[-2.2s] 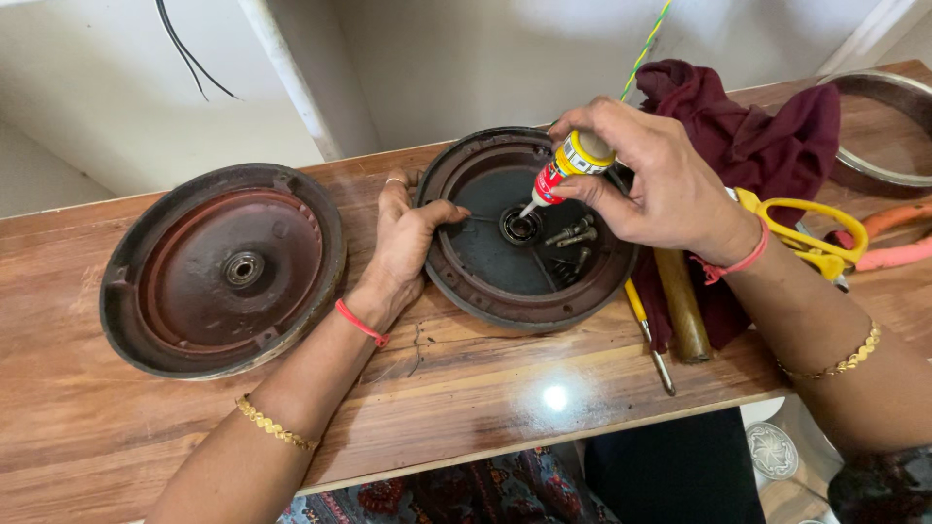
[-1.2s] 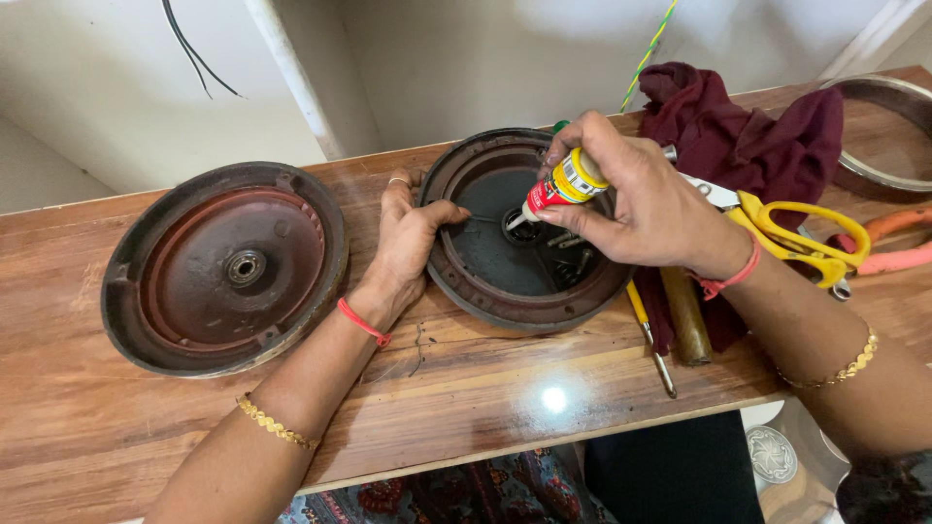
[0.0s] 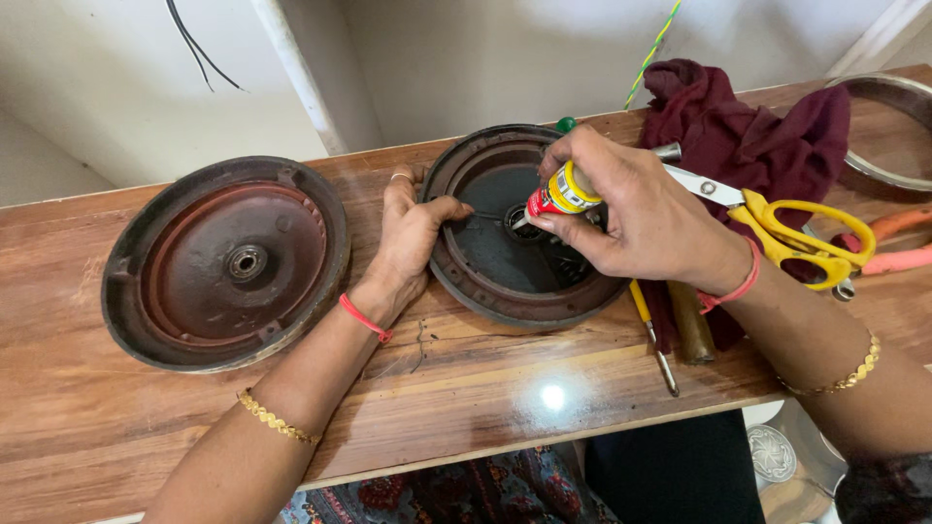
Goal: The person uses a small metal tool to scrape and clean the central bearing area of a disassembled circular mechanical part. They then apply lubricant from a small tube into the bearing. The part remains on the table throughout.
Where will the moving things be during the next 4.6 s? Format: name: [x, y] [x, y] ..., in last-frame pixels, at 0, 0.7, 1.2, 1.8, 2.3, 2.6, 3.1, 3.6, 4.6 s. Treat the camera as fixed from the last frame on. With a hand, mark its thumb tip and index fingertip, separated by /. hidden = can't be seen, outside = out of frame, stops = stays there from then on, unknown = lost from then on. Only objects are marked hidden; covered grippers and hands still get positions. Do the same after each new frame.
small yellow and red lubricant bottle: [564, 192] [581, 198] [580, 194] [584, 175] [581, 171] [566, 184] [581, 172] [580, 186] [563, 185]
right hand: [539, 226]/[557, 175] [563, 236]/[566, 181] [558, 232]/[565, 179] [556, 208]/[569, 156] [560, 200]/[572, 143] [541, 213]/[550, 158] [557, 200]/[571, 150] [562, 217]/[564, 167] [541, 214]/[555, 164]

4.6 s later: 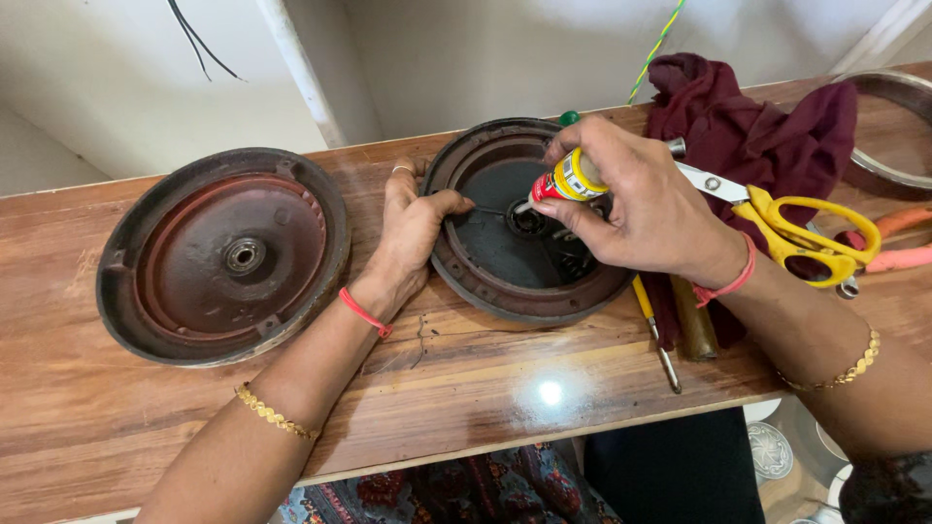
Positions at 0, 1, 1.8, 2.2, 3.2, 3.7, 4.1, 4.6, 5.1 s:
small yellow and red lubricant bottle: [568, 179] [592, 171] [589, 181] [579, 182] [584, 182] [589, 178] [586, 185] [579, 184] [577, 190]
right hand: [545, 209]/[560, 158] [561, 206]/[577, 154] [565, 213]/[571, 160] [551, 215]/[565, 164] [552, 218]/[568, 169] [558, 211]/[569, 161] [560, 222]/[573, 175] [549, 219]/[566, 170] [547, 225]/[564, 178]

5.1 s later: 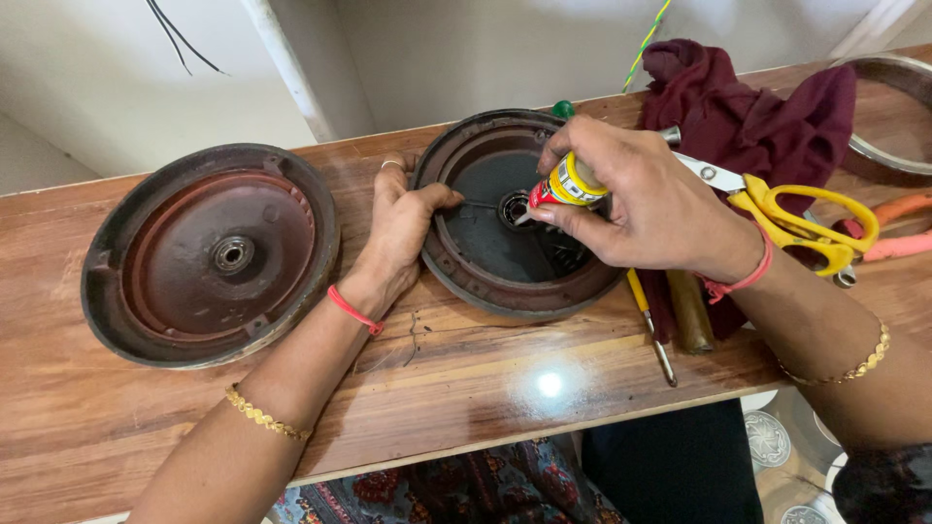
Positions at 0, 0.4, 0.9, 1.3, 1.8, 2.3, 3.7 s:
small yellow and red lubricant bottle: [568, 183] [585, 169] [589, 160] [591, 155] [587, 152] [571, 162] [576, 151]
left hand: [452, 194]/[438, 167] [452, 193]/[438, 162] [453, 195]/[433, 165] [453, 191]/[430, 168] [438, 196]/[415, 169] [438, 187]/[416, 157] [440, 190]/[418, 157]
right hand: [538, 220]/[555, 171] [555, 206]/[568, 154] [558, 195]/[573, 142] [559, 191]/[578, 139] [552, 185]/[572, 138] [543, 193]/[560, 152] [542, 176]/[563, 131]

